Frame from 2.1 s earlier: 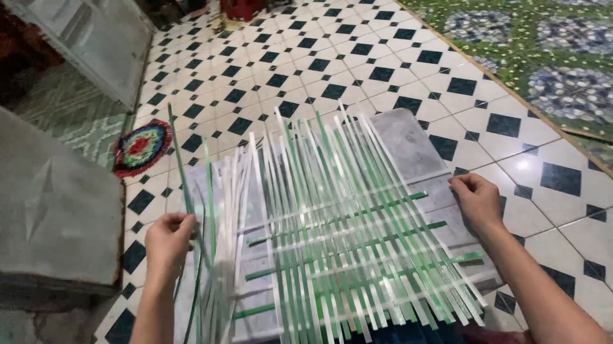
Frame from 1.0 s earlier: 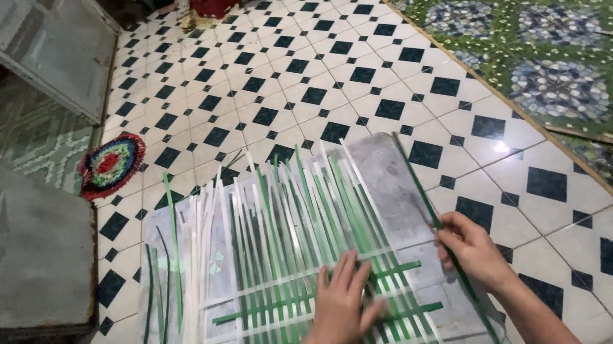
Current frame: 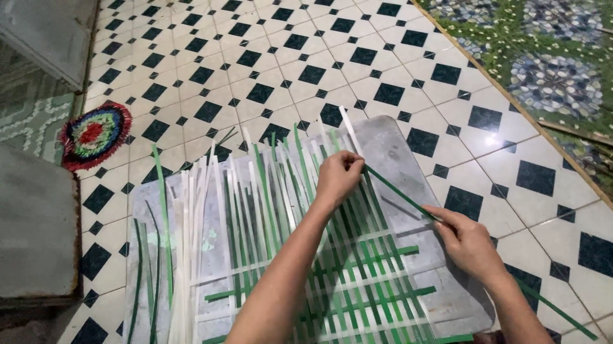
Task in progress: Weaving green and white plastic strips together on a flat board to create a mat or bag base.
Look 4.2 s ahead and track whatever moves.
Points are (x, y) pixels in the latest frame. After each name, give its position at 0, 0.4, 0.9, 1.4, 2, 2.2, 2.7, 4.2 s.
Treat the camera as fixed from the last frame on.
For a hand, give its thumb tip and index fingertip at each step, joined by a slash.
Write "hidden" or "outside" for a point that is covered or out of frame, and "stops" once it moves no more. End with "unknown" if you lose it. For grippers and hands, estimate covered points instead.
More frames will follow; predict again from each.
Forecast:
long green plastic strip: (469, 243) (478, 232) (484, 242) (481, 247) (477, 246) (482, 241) (468, 237) (458, 223)
left hand: (361, 159)/(363, 161) (345, 183)/(361, 164) (357, 175)/(354, 174) (357, 171)/(358, 170) (341, 174)/(351, 170) (348, 175)/(350, 166) (343, 174)/(340, 162) (344, 147)/(327, 112)
right hand: (439, 225)/(424, 208) (449, 224)/(431, 214) (446, 227)/(428, 215) (441, 228)/(428, 214) (439, 229)/(424, 216) (448, 227)/(426, 218) (391, 213)/(385, 206) (394, 206)/(384, 199)

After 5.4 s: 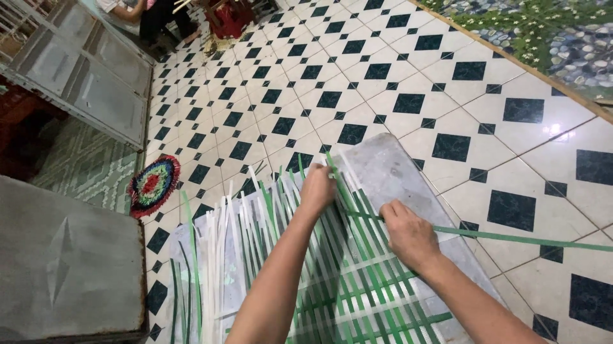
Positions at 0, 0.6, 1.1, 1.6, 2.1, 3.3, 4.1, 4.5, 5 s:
long green plastic strip: (474, 234) (472, 233) (473, 234) (480, 234) (476, 237) (438, 193) (447, 215) (456, 215) (458, 215)
left hand: (335, 182)/(335, 174) (339, 191)/(329, 179) (342, 189)/(326, 175) (336, 181)/(324, 170) (326, 189)/(332, 196) (332, 239)/(334, 232) (323, 190)/(314, 184) (295, 204)/(304, 209) (331, 218)/(330, 216)
right hand: (397, 223)/(386, 221) (395, 227)/(385, 222) (394, 222)/(385, 223) (393, 221)/(385, 222) (390, 220)/(383, 219) (374, 220)/(378, 207) (369, 230)/(382, 218) (369, 227)/(382, 219) (378, 222)/(386, 222)

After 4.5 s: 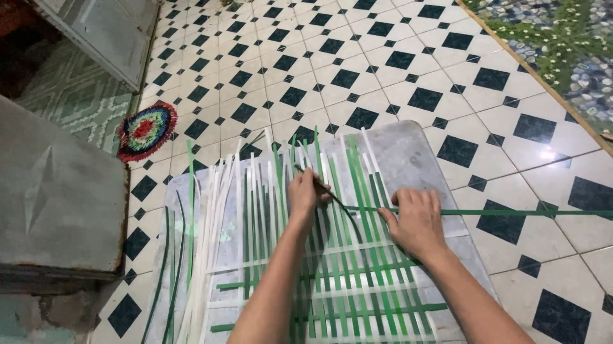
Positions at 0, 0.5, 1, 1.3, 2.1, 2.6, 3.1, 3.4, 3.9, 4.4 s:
long green plastic strip: (473, 212) (473, 213) (467, 212) (466, 214) (468, 213) (449, 202) (433, 190) (424, 177) (430, 174) (430, 176)
left hand: (312, 172)/(319, 180) (344, 194)/(343, 192) (335, 200)/(333, 185) (336, 179)/(329, 157) (337, 197)/(342, 192) (333, 216)/(335, 214) (328, 217)/(328, 214) (322, 204)/(324, 197) (321, 190)/(320, 178) (324, 185)/(318, 174)
right hand: (381, 209)/(395, 204) (390, 206)/(397, 208) (405, 210)/(423, 209) (402, 213)/(418, 211) (402, 210)/(418, 212) (393, 206)/(406, 204) (337, 218)/(337, 214) (336, 215)/(338, 214) (335, 217)/(337, 206) (334, 220)/(335, 205)

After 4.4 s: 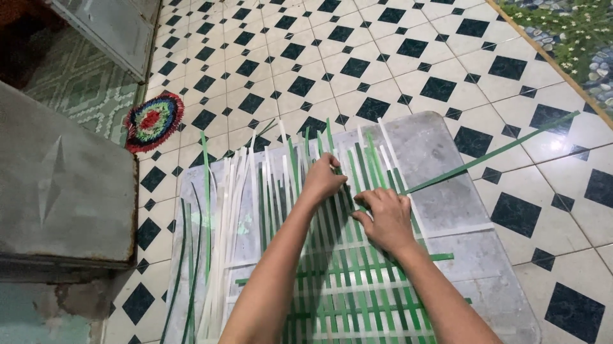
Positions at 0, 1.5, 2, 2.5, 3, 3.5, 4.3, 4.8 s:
long green plastic strip: (458, 171) (474, 205) (476, 220) (480, 228) (475, 217) (473, 216) (446, 187) (446, 186)
left hand: (345, 179)/(339, 168) (344, 209)/(345, 207) (333, 177)/(330, 167) (331, 165)/(324, 165) (334, 207)/(340, 201) (339, 212)/(340, 204) (328, 216)/(330, 215) (318, 175)/(320, 168)
right hand: (355, 214)/(356, 199) (428, 201)/(437, 202) (431, 211)/(436, 214) (435, 218)/(439, 220) (433, 212)/(439, 217) (430, 213)/(439, 214) (338, 217)/(341, 210) (338, 214)/(337, 208)

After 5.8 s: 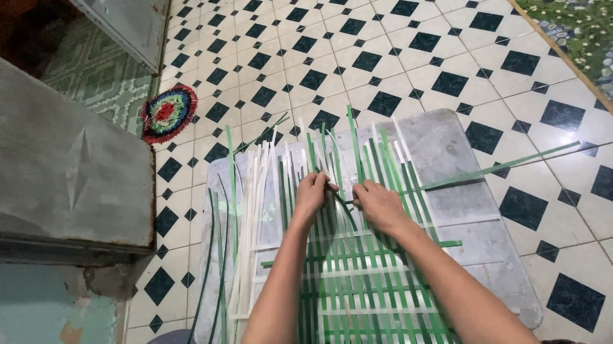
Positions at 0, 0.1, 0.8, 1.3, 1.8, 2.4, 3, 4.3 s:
long green plastic strip: (458, 178) (458, 178) (451, 172) (450, 175) (451, 173) (440, 192) (433, 198) (431, 195)
left hand: (326, 176)/(333, 184) (323, 175)/(333, 183) (338, 183)/(336, 166) (341, 186)/(341, 183) (344, 206)/(347, 198) (341, 213)/(344, 197) (341, 215)/(323, 182) (334, 184)/(334, 181)
right hand: (354, 202)/(357, 198) (354, 200)/(357, 198) (349, 205)/(357, 201) (355, 205)/(357, 198) (352, 204)/(358, 203) (438, 186)/(449, 194) (368, 208)/(365, 198) (340, 211)/(345, 208)

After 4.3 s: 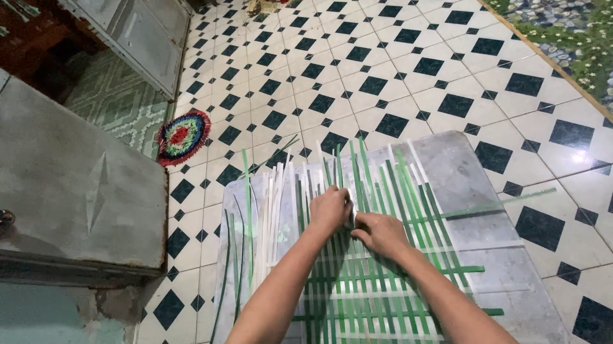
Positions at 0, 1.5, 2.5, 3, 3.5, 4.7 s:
left hand: (347, 205)/(346, 202) (337, 209)/(344, 197) (331, 212)/(327, 212) (322, 221)/(321, 217) (328, 214)/(327, 209) (337, 208)/(331, 208)

